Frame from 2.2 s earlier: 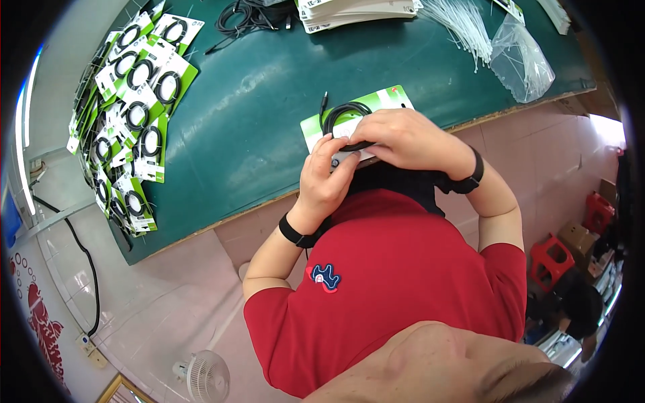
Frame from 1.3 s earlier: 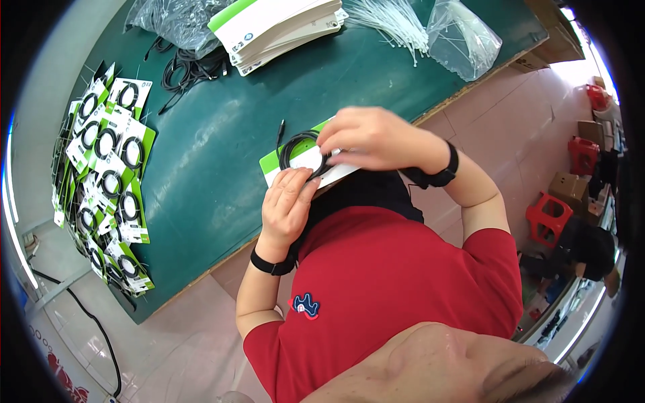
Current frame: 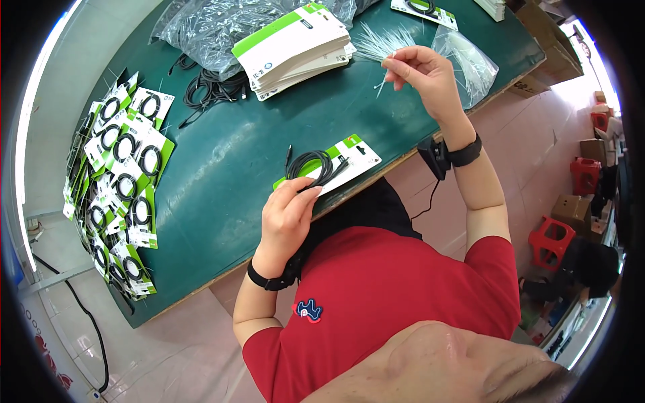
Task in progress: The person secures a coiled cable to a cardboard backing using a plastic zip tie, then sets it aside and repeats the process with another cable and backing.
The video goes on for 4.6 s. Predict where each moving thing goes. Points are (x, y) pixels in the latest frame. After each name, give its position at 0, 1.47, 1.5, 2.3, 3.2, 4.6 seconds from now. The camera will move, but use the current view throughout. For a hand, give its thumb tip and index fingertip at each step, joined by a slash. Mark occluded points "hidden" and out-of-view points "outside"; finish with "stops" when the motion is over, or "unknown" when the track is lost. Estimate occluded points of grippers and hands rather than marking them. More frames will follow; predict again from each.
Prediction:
green and white backing card: (329, 171) (335, 192) (335, 193) (332, 195) (335, 196) (334, 213)
white zip tie: (384, 81) (328, 133) (328, 134) (326, 151) (315, 164) (312, 197)
left hand: (312, 197)/(315, 188) (314, 188)/(313, 183) (314, 188)/(313, 183) (315, 190)/(312, 181) (317, 193)/(312, 182) (327, 200)/(313, 194)
right hand: (392, 63)/(388, 59) (320, 127)/(329, 123) (320, 128)/(328, 124) (329, 142)/(334, 136) (316, 169)/(315, 159) (327, 194)/(324, 190)

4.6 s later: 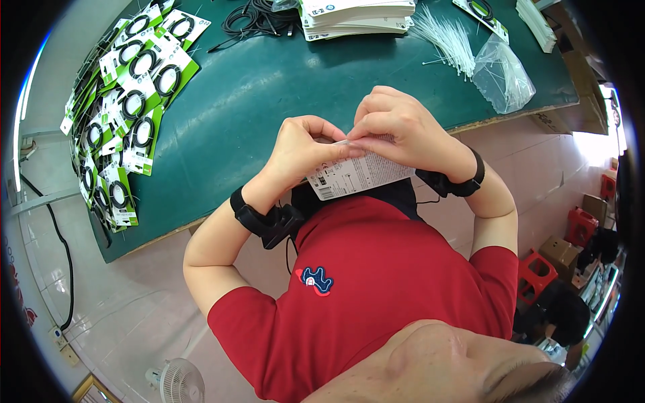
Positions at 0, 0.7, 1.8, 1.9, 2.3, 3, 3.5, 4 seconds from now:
green and white backing card: (361, 166) (360, 168) (364, 155) (364, 152) (365, 168) (362, 178) (366, 172) (367, 171)
coiled black cable: hidden hidden (344, 140) (342, 137) (344, 151) (342, 158) (347, 157) (347, 152)
white zip tie: (344, 142) hidden hidden hidden (356, 153) (366, 152) (374, 151) (366, 169)
left hand: (357, 151)/(341, 143) (356, 152)/(339, 146) (347, 157)/(338, 147) (347, 156)/(340, 146) (351, 182)/(350, 174) (349, 196)/(355, 191) (351, 187)/(352, 181) (351, 183)/(352, 177)
right hand: (360, 143)/(359, 138) (368, 147)/(359, 146) (384, 143)/(379, 132) (385, 152)/(381, 139) (392, 173)/(387, 160) (378, 173)/(382, 167) (376, 165)/(372, 155) (380, 163)/(372, 157)

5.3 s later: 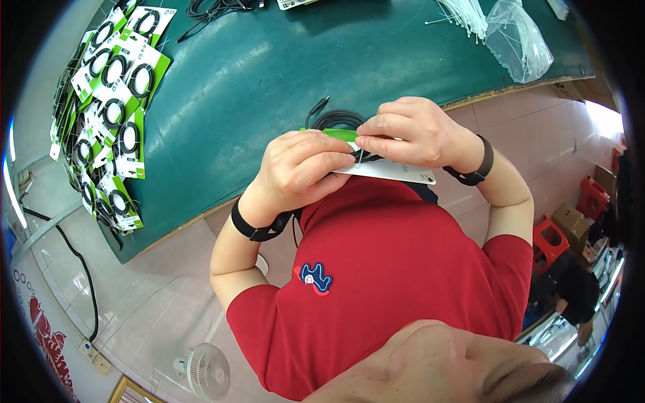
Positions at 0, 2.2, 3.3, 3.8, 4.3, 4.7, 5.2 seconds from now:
green and white backing card: hidden (375, 133) (375, 144) (374, 145) (372, 132) (359, 104) (358, 101)
coiled black cable: hidden (349, 111) (344, 113) (344, 112) (342, 104) (328, 102) (316, 95)
white zip tie: (361, 153) (359, 115) (360, 131) (358, 141) (357, 140) (353, 135) (349, 129)
right hand: (377, 149)/(367, 141) (370, 103)/(368, 104) (368, 120)/(366, 118) (371, 131)/(369, 129) (382, 144)/(372, 133) (365, 128)/(359, 122) (357, 144)/(353, 132)

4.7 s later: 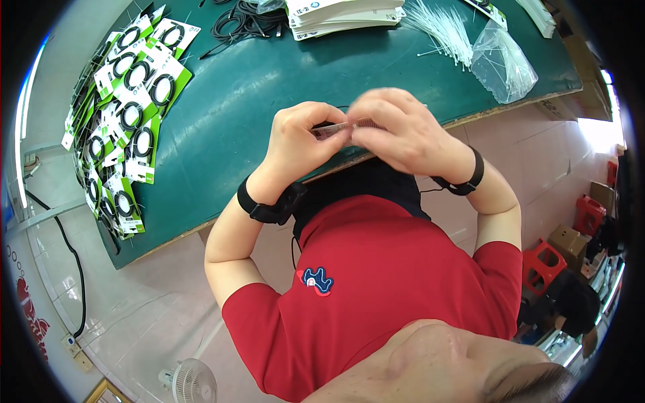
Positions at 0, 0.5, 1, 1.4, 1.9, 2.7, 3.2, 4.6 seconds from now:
green and white backing card: (359, 124) (359, 122) (358, 125) (356, 130) (349, 140) (346, 140) (346, 146) (349, 149)
coiled black cable: (333, 123) (324, 115) (329, 116) (340, 134) (343, 139) (343, 140) (343, 146) (346, 147)
left hand: (347, 130)/(342, 124) (336, 144)/(335, 144) (337, 146)/(333, 142) (352, 174)/(353, 160) (352, 168)/(361, 152) (349, 170)/(352, 163) (328, 141)/(325, 132) (325, 141)/(329, 130)
right hand: (363, 144)/(359, 137) (356, 160)/(353, 150) (362, 170)/(359, 162) (394, 157)/(391, 152) (382, 160)/(380, 152) (356, 138)/(358, 124) (350, 130)/(352, 120) (349, 131)/(347, 121)

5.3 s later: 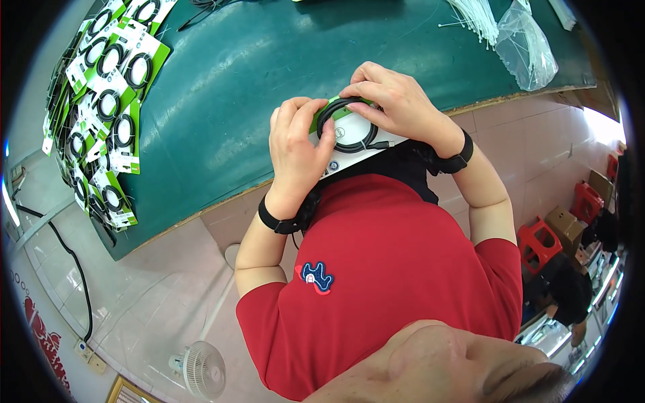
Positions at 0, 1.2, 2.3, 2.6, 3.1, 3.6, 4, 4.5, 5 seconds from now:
green and white backing card: (352, 131) (348, 130) (359, 109) (358, 103) (366, 122) (366, 121) (367, 123) stops
coiled black cable: (348, 125) (344, 122) (350, 118) (351, 117) (358, 134) (357, 134) (358, 138) (359, 141) (360, 143)
white zip tie: hidden hidden hidden (482, 20) (405, 67) (352, 69) (350, 78) (350, 83) (347, 91)
left hand: (328, 123)/(321, 103) (323, 119)/(326, 99) (316, 132)/(328, 116) (319, 130)/(329, 115) (326, 144)/(341, 131) (325, 146)/(339, 132) (327, 149)/(342, 135) stops
right hand: (354, 107)/(348, 94) (361, 107)/(353, 89) (455, 21)/(450, 16) (468, 6)/(468, 9) (417, 22)/(423, 26) (347, 47)/(356, 52) (344, 59)/(353, 63) (343, 67)/(351, 71) (340, 79)/(350, 80)

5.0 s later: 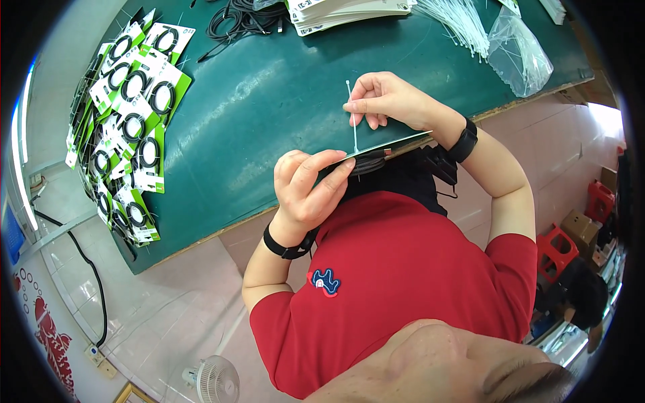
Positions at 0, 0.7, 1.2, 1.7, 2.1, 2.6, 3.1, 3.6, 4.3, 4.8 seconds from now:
green and white backing card: (373, 149) (371, 158) (373, 157) (373, 163) (372, 163) (377, 155) (351, 126) (357, 112) (358, 114) (356, 157)
coiled black cable: (366, 163) (370, 178) (372, 175) (372, 184) (372, 184) (374, 167) (355, 146) (352, 131) (349, 140) (357, 153)
white zip tie: (353, 117) (355, 125) (354, 121) (359, 127) (358, 130) (364, 163) (368, 146) (372, 125) (365, 142) (348, 132)
left hand: (338, 171)/(350, 162) (343, 186)/(353, 177) (344, 183)/(354, 175) (343, 187)/(353, 186) (342, 187)/(354, 184) (343, 176)/(353, 168) (341, 146)/(348, 135) (335, 143)/(340, 131) stops
right hand: (346, 107)/(355, 106) (349, 114)/(357, 114) (347, 107)/(354, 108) (353, 114)/(361, 113) (353, 121)/(359, 120) (352, 147)/(357, 147) (366, 139)/(362, 131) (371, 141)/(370, 144) (364, 145)/(360, 153) (356, 141)/(352, 141)

